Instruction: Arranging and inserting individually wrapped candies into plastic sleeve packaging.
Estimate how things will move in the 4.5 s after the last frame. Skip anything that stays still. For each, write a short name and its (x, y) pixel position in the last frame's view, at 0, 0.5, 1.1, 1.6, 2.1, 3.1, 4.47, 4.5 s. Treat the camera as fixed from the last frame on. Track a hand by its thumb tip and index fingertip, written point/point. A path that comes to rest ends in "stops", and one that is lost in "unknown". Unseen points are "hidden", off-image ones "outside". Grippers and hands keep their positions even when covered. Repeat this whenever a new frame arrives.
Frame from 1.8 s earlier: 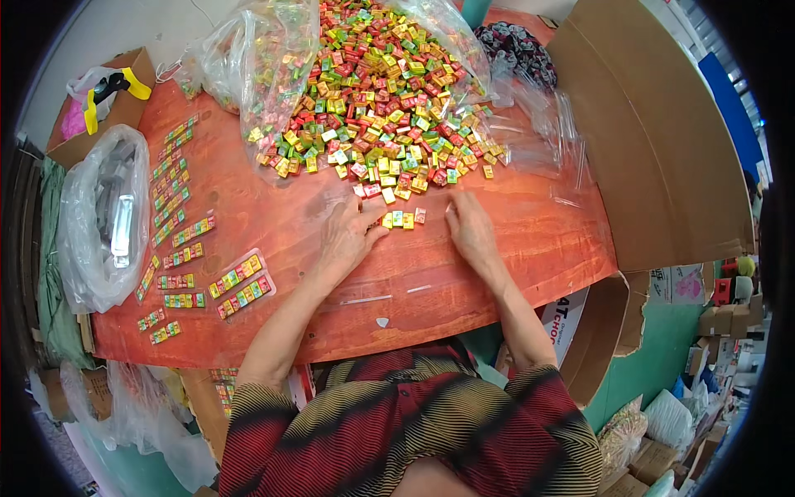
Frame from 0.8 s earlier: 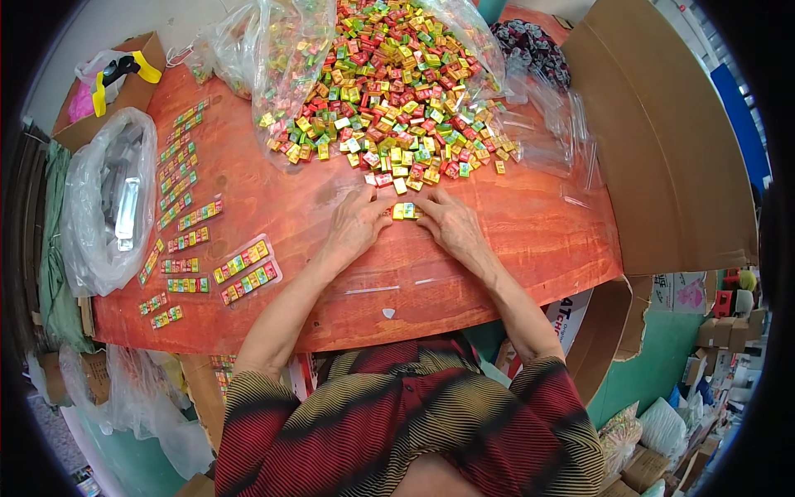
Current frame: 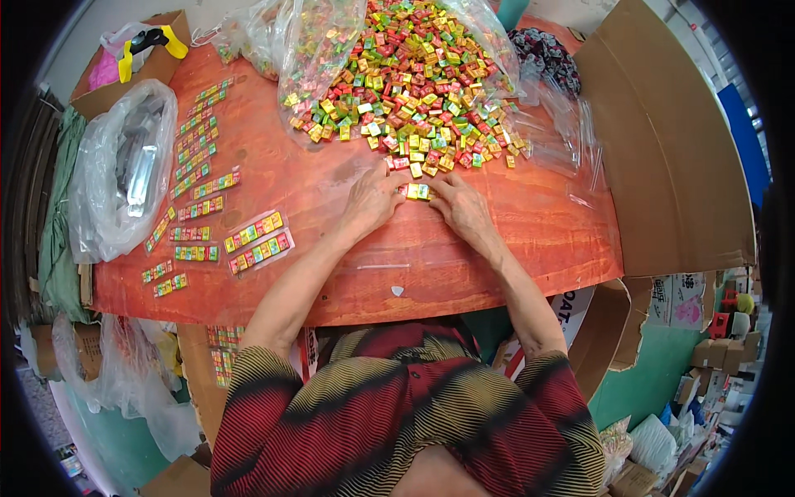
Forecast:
row of mostly yellow wrapped candies: (416, 191) (365, 260) (346, 259) (348, 256) (346, 256) (356, 262) (330, 249) (330, 249)
left hand: (404, 200)/(411, 181) (355, 272)/(355, 249) (338, 261)/(340, 236) (340, 260)/(341, 235) (339, 264)/(339, 239) (348, 251)/(348, 232) (394, 203)/(399, 180) (391, 190)/(396, 168)
right hand: (434, 202)/(429, 182) (404, 270)/(394, 250) (410, 265)/(402, 242) (413, 260)/(411, 243) (411, 262)/(413, 248) (413, 266)/(413, 251) (423, 217)/(422, 195) (421, 204)/(418, 183)

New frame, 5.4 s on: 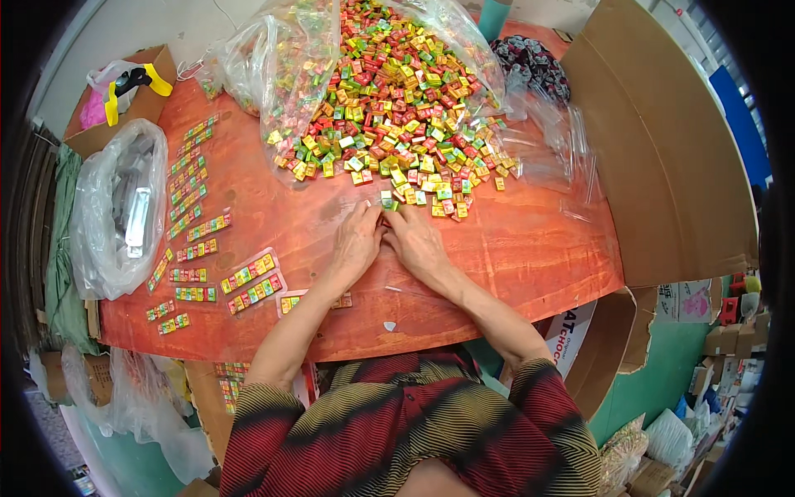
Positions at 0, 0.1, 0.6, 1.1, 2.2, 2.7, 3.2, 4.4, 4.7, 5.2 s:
left hand: (385, 229)/(383, 213) (387, 231)/(384, 218) (392, 240)/(379, 227) (400, 247)/(394, 223) (392, 249)/(398, 225) (403, 254)/(408, 224) (416, 245)/(418, 226) (423, 254)/(425, 231) stops
right hand: (391, 237)/(393, 223) (395, 236)/(395, 226) (412, 233)/(407, 218) (415, 237)/(405, 223) (405, 243)/(400, 223) (416, 245)/(411, 218) (453, 242)/(444, 223) (451, 239)/(456, 232) (462, 217)/(466, 201) (468, 213)/(470, 196)

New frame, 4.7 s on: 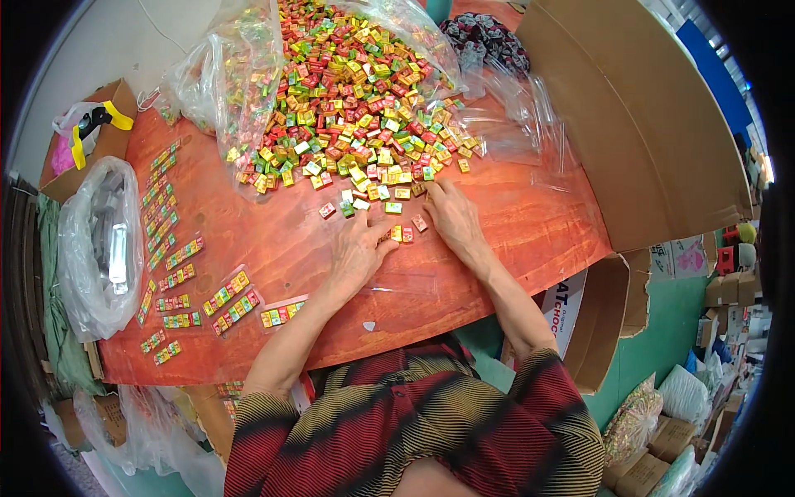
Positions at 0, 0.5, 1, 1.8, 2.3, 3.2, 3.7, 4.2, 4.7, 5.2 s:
row of mostly red wrapped candies: (399, 234) (400, 233) (401, 233) (397, 232) (401, 259) (405, 282) (402, 281) (389, 280) (408, 291) (341, 317)
yellow wrapped candy: hidden hidden hidden hidden hidden hidden (445, 275) (443, 236) stops
left hand: (396, 247)/(398, 224) (397, 247)/(395, 225) (401, 247)/(395, 220) (375, 245)/(387, 222) (386, 270)/(390, 248) (387, 305)/(388, 277) (378, 297)/(371, 266) (365, 288)/(362, 267) (389, 316)/(376, 290) (349, 337)/(325, 299)
right hand: (431, 204)/(433, 188) (437, 199)/(437, 182) (427, 239)/(421, 213) (426, 243)/(416, 223) (425, 270)/(419, 248) (446, 296)/(436, 270) (450, 282)/(443, 257) (424, 294)/(418, 276) (444, 283)/(438, 272) (358, 308)/(348, 297)

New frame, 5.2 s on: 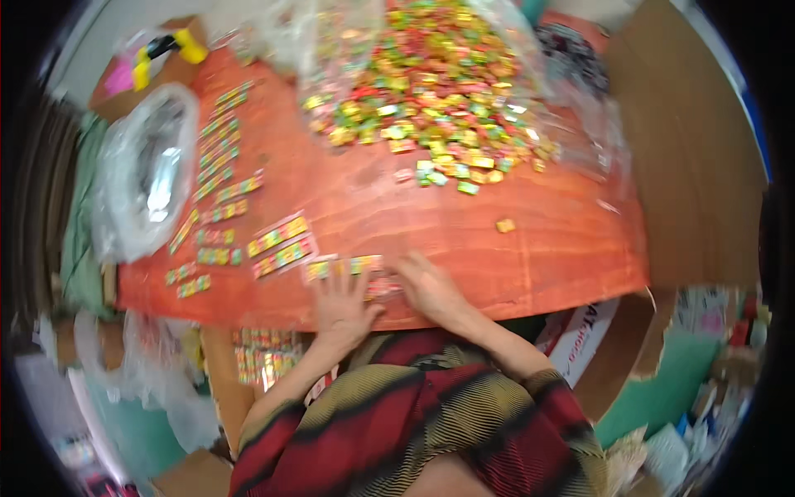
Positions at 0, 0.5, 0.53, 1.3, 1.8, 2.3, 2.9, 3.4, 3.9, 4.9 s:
row of mostly yellow wrapped candies: (345, 266) (309, 275) (307, 277) (289, 251) (278, 185) (272, 193) (281, 195) (271, 173) (247, 138) (243, 129)
row of mostly red wrapped candies: (379, 288) (344, 287) (343, 288) (343, 261) (323, 208) (316, 238) (302, 230) (276, 202) (251, 170) (245, 155)
filled candy sleeve, mostly yellow: (278, 236) (278, 236) (278, 236) (303, 198) (312, 150) (308, 159) (319, 162) (306, 146) (278, 114) (270, 103)
filled candy sleeve, red and yellow: (283, 257) (283, 257) (283, 257) (304, 218) (303, 169) (301, 174) (307, 179) (295, 161) (266, 128) (262, 121)
filled multicolor candy sleeve: (220, 256) (220, 256) (220, 256) (220, 256) (220, 256) (220, 256) (220, 256) (207, 270) (210, 274) (212, 267)
filled candy sleeve, mostly red: (216, 236) (216, 236) (216, 236) (216, 236) (216, 236) (216, 236) (216, 236) (201, 254) stops
filled candy sleeve, red and yellow: (224, 212) (224, 212) (224, 212) (224, 212) (224, 212) (224, 212) (224, 212) (206, 233) (208, 236) (210, 228)
filled multicolor candy sleeve: (238, 189) (238, 189) (238, 189) (238, 189) (238, 189) (238, 189) (238, 189) (216, 212) (215, 216) (219, 206)
left hand: (381, 310)/(366, 267) (353, 301)/(332, 268) (352, 303)/(330, 270) (364, 274)/(344, 239) (338, 223)/(326, 184) (333, 239)/(318, 203) (290, 207)/(284, 190) (265, 206)/(257, 188) (261, 215)/(253, 198) (372, 240)/(372, 211)
right hand: (400, 281)/(392, 269) (356, 256)/(343, 229) (341, 258)/(327, 231) (323, 215)/(314, 187) (327, 182)/(326, 153) (325, 220)/(308, 182) (321, 235)/(313, 193) (297, 204)/(298, 169) (263, 167)/(258, 126) (531, 132)/(533, 117)

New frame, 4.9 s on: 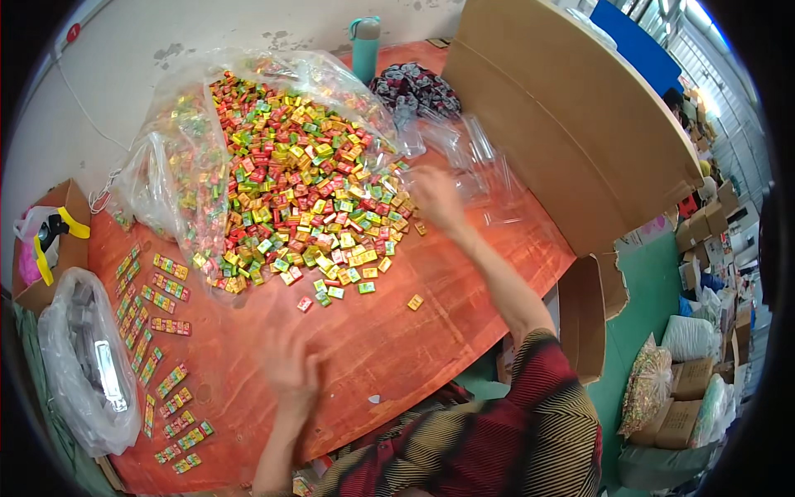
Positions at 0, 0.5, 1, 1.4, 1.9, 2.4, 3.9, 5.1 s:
clear plastic sleeve: hidden (452, 233) (428, 288) (409, 310) (392, 328) (388, 335) (368, 364) (336, 399)
clear plastic sleeve: hidden hidden hidden hidden hidden (313, 335) (309, 340) (376, 339)
clear plastic sleeve: hidden hidden (457, 232) (457, 232) (457, 232) (457, 232) (451, 281) (452, 278)
left hand: (316, 358)/(304, 335) (385, 297)/(382, 273) (437, 325)/(429, 299) (412, 328)/(402, 305) (371, 342)/(372, 321) (313, 351)/(300, 329) (314, 358)/(303, 332) (364, 397)/(353, 381)
right hand: (414, 191)/(410, 177) (431, 261)/(429, 240) (450, 295)/(444, 270) (434, 322)/(419, 292) (427, 331)/(415, 314) (418, 338)/(407, 328) (452, 311)/(444, 289) (414, 333)/(404, 320)

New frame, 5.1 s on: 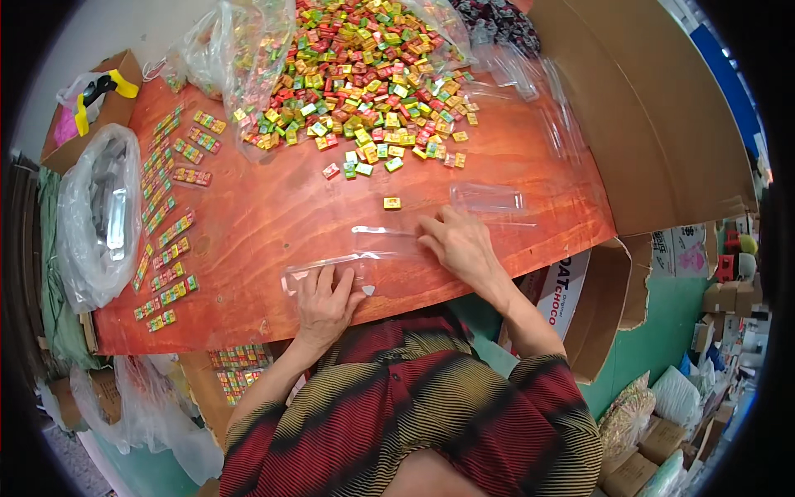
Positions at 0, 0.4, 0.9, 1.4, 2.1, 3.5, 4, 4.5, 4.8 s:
clear plastic sleeve: (391, 242) (402, 244) (379, 239) (409, 242) hidden hidden hidden hidden hidden
clear plastic sleeve: (487, 199) (505, 194) (517, 196) stops
left hand: (358, 295)/(353, 274) (407, 283)/(400, 239) (383, 287)/(366, 243) (319, 129)/(314, 106) (338, 207)/(332, 178) (362, 217)/(354, 180) (350, 220)/(354, 184) (361, 213)/(364, 191) (355, 214)/(356, 192)
right hand: (430, 243)/(425, 226) (487, 216)/(493, 191) (422, 262)/(408, 244) (379, 120)/(375, 94) (376, 183)/(367, 160) (372, 208)/(355, 180) (370, 217)/(364, 202) (380, 220)/(370, 208) (381, 214)/(373, 205)

